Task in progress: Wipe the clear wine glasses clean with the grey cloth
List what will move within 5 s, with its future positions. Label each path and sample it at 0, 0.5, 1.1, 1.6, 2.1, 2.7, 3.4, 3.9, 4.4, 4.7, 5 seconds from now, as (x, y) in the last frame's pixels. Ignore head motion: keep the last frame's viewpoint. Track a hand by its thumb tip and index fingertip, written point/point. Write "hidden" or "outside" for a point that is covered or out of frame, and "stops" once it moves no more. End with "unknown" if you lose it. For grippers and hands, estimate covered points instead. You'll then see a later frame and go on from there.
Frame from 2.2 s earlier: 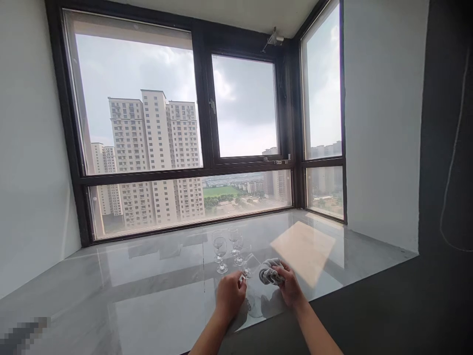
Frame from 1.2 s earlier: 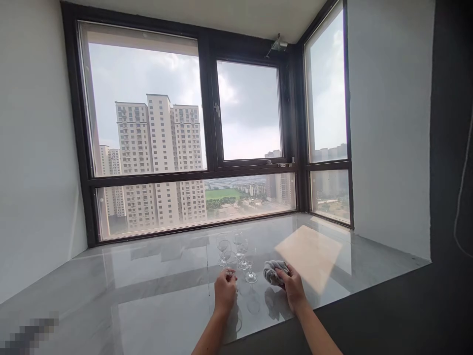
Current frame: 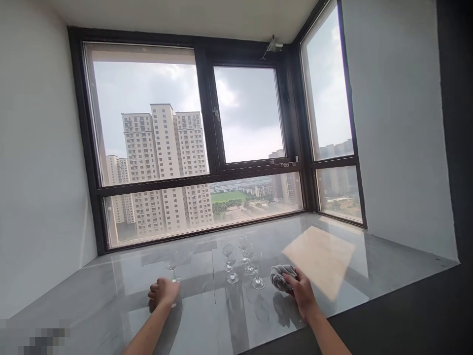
clear wine glass: (231, 265) (231, 265) (224, 267) (172, 287) (166, 283) (169, 277) stops
clear wine glass: (228, 255) (228, 255) (228, 255) (228, 255) (228, 255) (228, 255) (228, 255) (228, 256) (205, 275) (169, 294) (160, 297)
left hand: (175, 283)/(169, 282) (243, 297)/(240, 283) (236, 299)/(230, 284) (179, 311)/(181, 308) (172, 310)/(175, 302) (176, 299)/(177, 294) (213, 296)/(215, 290) (238, 276)/(232, 266) (217, 311)/(214, 295) (180, 329)/(178, 310) (170, 327)/(167, 309)

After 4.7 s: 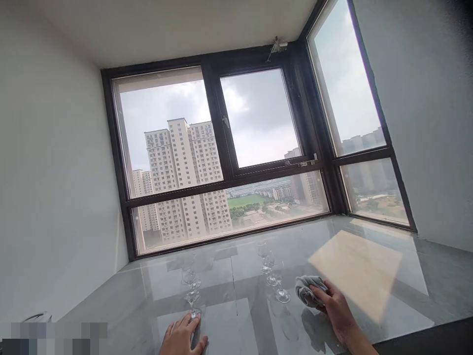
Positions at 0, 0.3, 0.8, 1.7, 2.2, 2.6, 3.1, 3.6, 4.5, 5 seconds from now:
clear wine glass: (281, 283) (281, 283) (281, 283) (238, 279) (213, 269) stops
clear wine glass: (271, 269) (271, 269) (271, 269) (271, 269) (271, 269) (271, 269) (271, 269) (271, 269) (220, 284) (212, 281)
left hand: (205, 335)/(202, 315) (195, 331)/(192, 313) (286, 323)/(281, 294) (250, 310)/(249, 294) (226, 292)/(219, 281) (224, 285)/(218, 279) (222, 284)/(218, 281) (250, 293)/(252, 285) (232, 305)/(228, 293) (247, 307)/(238, 293)

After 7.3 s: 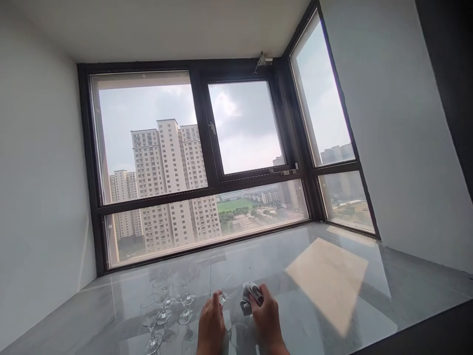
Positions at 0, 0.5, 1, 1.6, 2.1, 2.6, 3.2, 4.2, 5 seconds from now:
grey cloth: (251, 297) (245, 301) (252, 296) (251, 300) (247, 307) (239, 314) (228, 323) (236, 307) (236, 300)
clear wine glass: (184, 304) (184, 304) (184, 304) (184, 304) (184, 304) (184, 304) (187, 301) (192, 298) (214, 290)
clear wine glass: (229, 295) (235, 304) (231, 294) (224, 301) (229, 288) (227, 287) (226, 285) (240, 277) (234, 276)
left hand: (217, 309)/(223, 295) (224, 313)/(229, 308) (223, 305)/(227, 309) (222, 303)/(224, 315) (214, 307)/(222, 299) (190, 305)/(174, 302) (193, 309)/(182, 300) (193, 308)/(191, 298) (206, 302)/(209, 288)
right hand: (252, 295)/(256, 300) (247, 299)/(245, 299) (252, 289)/(255, 295) (252, 294)/(254, 295) (251, 302)/(251, 303) unknown

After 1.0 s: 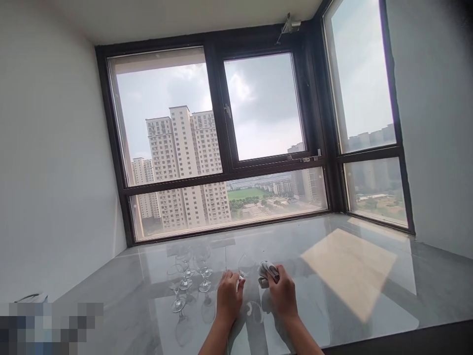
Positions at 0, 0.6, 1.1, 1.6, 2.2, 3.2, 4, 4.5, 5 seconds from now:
grey cloth: (268, 274) (266, 277) (262, 283) (253, 288) (244, 294) (250, 282) (252, 276) (258, 267) (259, 272)
clear wine glass: (204, 273) (204, 273) (204, 273) (204, 273) (206, 272) (210, 270) (231, 265) (237, 265) (235, 262)
clear wine glass: (247, 270) (240, 275) (244, 265) (243, 264) (242, 262) (256, 256) (254, 253) stops
left hand: (239, 278)/(242, 283) (238, 277)/(239, 287) (230, 279)/(237, 274) (209, 276)/(194, 272) (211, 280)/(200, 271) (211, 279)/(209, 270) (223, 275)/(225, 263) (227, 277)/(230, 266) (232, 275)/(234, 278)
right hand: (268, 267)/(271, 273) (268, 272)/(270, 274) (265, 279)/(266, 280) unknown

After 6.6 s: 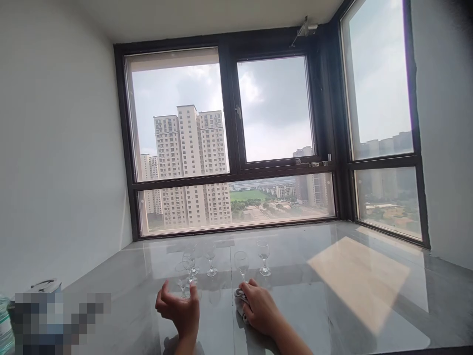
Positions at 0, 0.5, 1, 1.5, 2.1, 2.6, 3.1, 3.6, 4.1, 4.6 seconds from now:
grey cloth: (242, 302) (241, 302) (244, 297) (251, 288) (253, 287) (252, 286) (245, 295) (258, 281) (254, 286) (253, 289)
clear wine glass: (182, 288) (185, 290) (188, 286) (189, 284) (190, 283) (209, 277) (234, 284) (237, 286) (229, 282) (225, 291)
clear wine glass: (242, 269) (242, 270) (252, 269) (265, 269) stops
left hand: (189, 281)/(168, 279) (190, 286)/(179, 282) (192, 286)/(185, 279) (193, 285)/(185, 278) (194, 285)/(186, 278) (206, 285)/(204, 271) (222, 296)/(228, 280) (225, 295)/(229, 298) (225, 290)/(224, 302) (226, 294)/(226, 301)
right hand: (248, 306)/(241, 298) (247, 303)/(240, 294) (250, 297)/(247, 289) (256, 289)/(256, 283) (258, 286)/(258, 283) (258, 290)/(254, 284) (249, 299)/(245, 290) (258, 278)/(260, 274) (257, 287)/(255, 276) (256, 291)/(253, 280)

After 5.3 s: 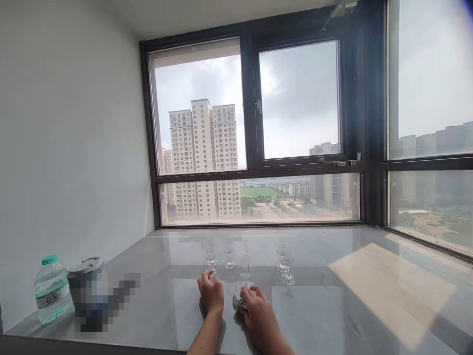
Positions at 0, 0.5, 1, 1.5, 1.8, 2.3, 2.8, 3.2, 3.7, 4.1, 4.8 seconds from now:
grey cloth: (240, 305) (241, 303) (271, 294) (280, 290) (280, 292) (272, 298) (253, 328) (262, 298) (258, 297) (257, 268) (247, 286)
clear wine glass: (209, 257) (209, 257) (210, 259) (211, 262) (211, 263) (213, 262) (213, 264) (219, 262) (238, 271) (247, 277) (240, 280)
clear wine glass: (246, 279) (249, 274) (280, 273) (282, 272) (282, 273) (290, 281) stops
left hand: (211, 279)/(213, 272) (216, 275)/(218, 267) (215, 273)/(218, 266) (215, 268)/(211, 268) (215, 266)/(211, 267) (216, 266)/(214, 267) (216, 267)/(214, 267) (219, 269)/(219, 270) (230, 277)/(236, 273) (236, 279)/(240, 279) (233, 275)/(234, 284)
right hand: (252, 313)/(238, 299) (253, 311)/(243, 300) (282, 301)/(273, 288) (289, 297)/(281, 288) (290, 297)/(282, 291) (285, 308)/(273, 282) (263, 328)/(270, 298) (271, 304)/(264, 276) (264, 305)/(260, 278) (265, 275)/(261, 255) (253, 285)/(261, 271)

